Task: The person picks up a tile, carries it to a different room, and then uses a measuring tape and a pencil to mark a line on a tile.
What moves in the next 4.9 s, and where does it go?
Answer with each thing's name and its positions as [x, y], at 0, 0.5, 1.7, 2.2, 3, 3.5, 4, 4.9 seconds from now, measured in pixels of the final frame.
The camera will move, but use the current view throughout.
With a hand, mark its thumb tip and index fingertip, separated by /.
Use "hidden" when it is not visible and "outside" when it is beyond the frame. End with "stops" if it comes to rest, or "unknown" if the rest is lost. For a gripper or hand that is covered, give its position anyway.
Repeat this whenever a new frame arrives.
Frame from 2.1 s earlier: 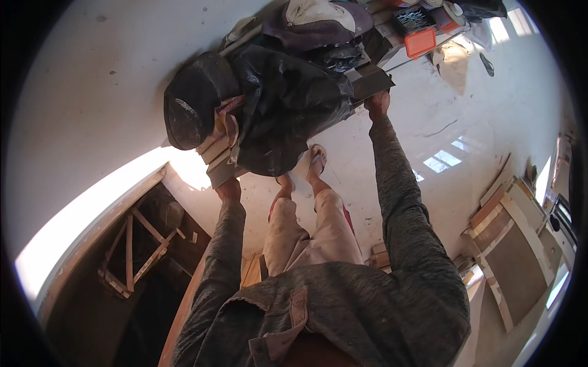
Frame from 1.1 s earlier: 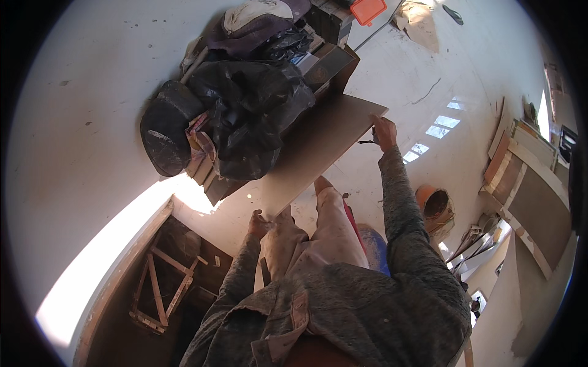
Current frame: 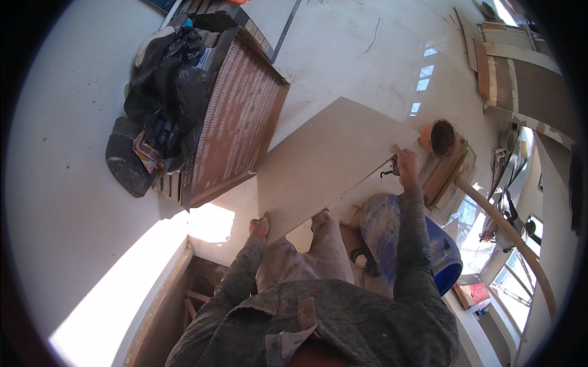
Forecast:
large light grey tile: [326, 161] [363, 155] [360, 152] [339, 157] [330, 155] [330, 153] [335, 154] [335, 154]
tape measure with strap: [396, 166] [415, 198] [384, 208] [348, 216] [336, 206] [336, 205] [332, 222] [316, 279]
left hand: [267, 212]/[262, 221] [294, 168]/[284, 171] [291, 152]/[280, 154] [279, 167]/[272, 165] [278, 167]/[272, 165] [276, 167]/[270, 164] [278, 173]/[272, 170] [313, 288]/[318, 276]
right hand: [393, 145]/[394, 156] [421, 183]/[418, 184] [394, 197]/[389, 196] [358, 208]/[355, 208] [344, 199]/[342, 201] [344, 198]/[342, 201] [338, 216]/[336, 219] [326, 279]/[317, 273]

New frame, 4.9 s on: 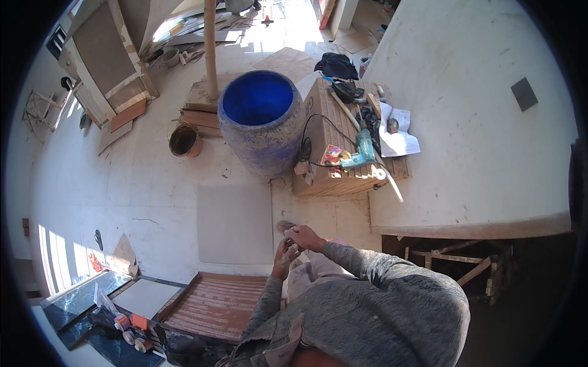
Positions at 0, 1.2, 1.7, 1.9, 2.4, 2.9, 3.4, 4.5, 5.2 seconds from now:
tape measure with strap: [290, 242] [432, 277] [443, 272] [447, 268] [455, 253] [458, 228] [462, 210] [491, 183] [498, 195]
left hand: [294, 246]/[292, 238] [435, 281]/[430, 280] [446, 274]/[441, 275] [449, 270]/[446, 269] [458, 254]/[453, 253] [461, 224]/[457, 227] [463, 203]/[462, 209] [493, 182]/[491, 184] [501, 199]/[499, 199]
right hand: [287, 233]/[289, 240] [457, 276]/[454, 277] [466, 286]/[464, 285] [466, 290]/[464, 288] [465, 273]/[462, 273] [469, 225]/[468, 227] [469, 205]/[468, 207] [497, 232]/[496, 231] [493, 241]/[491, 240]

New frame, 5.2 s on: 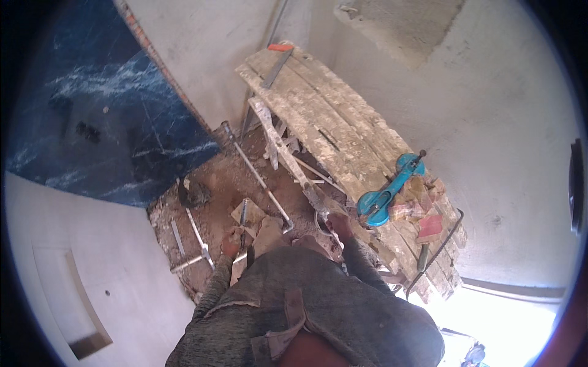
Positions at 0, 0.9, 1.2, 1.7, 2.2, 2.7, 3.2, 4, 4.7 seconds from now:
tape measure with strap: [240, 244] [255, 246] [250, 248] [302, 281] [344, 321] [383, 322] [407, 317] [458, 341] outside
left hand: [240, 229]/[241, 231] [259, 237]/[258, 243] [262, 240]/[260, 246] [314, 282]/[308, 283] [354, 322]/[348, 323] [391, 323]/[386, 324] [414, 316]/[409, 318] [459, 343]/[457, 343] outside
right hand: [329, 216]/[329, 223] [327, 260]/[326, 261] [314, 292]/[314, 293] [323, 330]/[322, 329] [350, 351]/[348, 349] [387, 344]/[385, 342] [398, 338]/[396, 336] [400, 360]/[397, 359] outside

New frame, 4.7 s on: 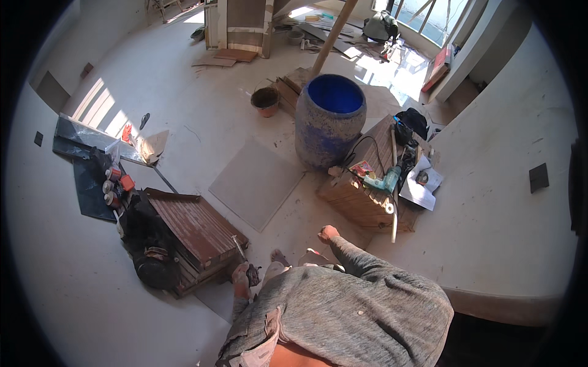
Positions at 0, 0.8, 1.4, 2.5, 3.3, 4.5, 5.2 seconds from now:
tape measure with strap: [252, 274] [207, 172] [174, 129] [158, 82] [179, 92] [170, 56] [165, 71]
red and white marking pen: hidden hidden [197, 69] [197, 69] [198, 76] [159, 60] [139, 93]
left hand: [247, 264]/[251, 267] [206, 162]/[210, 168] [172, 125]/[174, 128] [157, 81]/[159, 82] [177, 95]/[179, 94] [167, 56]/[169, 58] [161, 74]/[163, 73]
right hand: [319, 235]/[321, 235] [299, 155]/[300, 158] [228, 112]/[230, 114] [202, 62]/[203, 63] [203, 76]/[203, 75] [161, 60]/[161, 65] [144, 95]/[146, 96]

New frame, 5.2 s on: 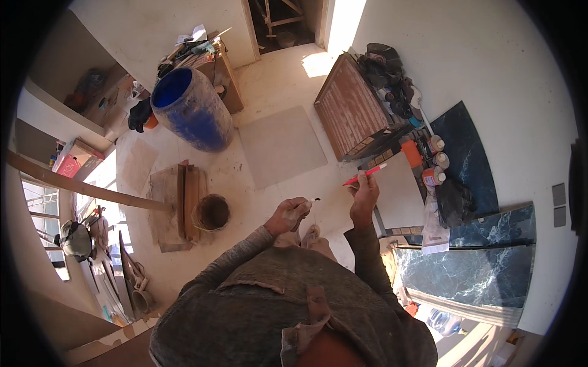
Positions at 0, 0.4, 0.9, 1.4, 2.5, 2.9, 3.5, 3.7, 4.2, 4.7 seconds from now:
tape measure with strap: [300, 212] [291, 126] [292, 69] [293, 28] [279, 20] [276, 17] [286, 28] [292, 36] [296, 41] [304, 46]
red and white marking pen: [364, 174] [321, 98] [309, 55] [303, 23] [258, 6] [263, 14] [278, 26] [274, 30] [246, 36] [248, 47]
left hand: [311, 202]/[306, 215] [297, 113]/[297, 127] [298, 58]/[300, 67] [299, 23]/[299, 28] [260, 8]/[261, 12] [275, 14]/[272, 20] [284, 24]/[283, 30] [289, 32]/[290, 36] [291, 39]/[294, 41] [298, 48]/[301, 48]
right hand: [356, 174]/[351, 174] [327, 107]/[325, 105] [319, 59]/[316, 60] [312, 25]/[308, 27] [263, 8]/[260, 9] [266, 15]/[267, 17] [282, 27]/[282, 29] [278, 32]/[279, 31] [248, 40]/[249, 41] [252, 51]/[253, 51]

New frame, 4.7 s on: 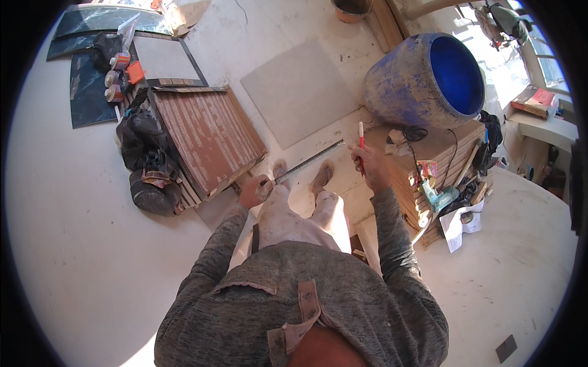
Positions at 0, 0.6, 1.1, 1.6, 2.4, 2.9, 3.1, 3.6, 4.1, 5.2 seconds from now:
tape measure with strap: [265, 189] [273, 123] [277, 110] [277, 98] stops
red and white marking pen: [362, 144] [342, 134] [325, 125] [312, 116] [301, 104] [297, 102] stops
left hand: [273, 183]/[270, 186] [276, 124]/[273, 122] [278, 112]/[278, 108] [279, 102]/[277, 97] [279, 95]/[277, 91] stops
right hand: [353, 149]/[351, 151] [338, 138]/[338, 141] [323, 129]/[327, 132] [309, 114]/[309, 119] [294, 104]/[296, 103] [289, 103]/[290, 101] stops

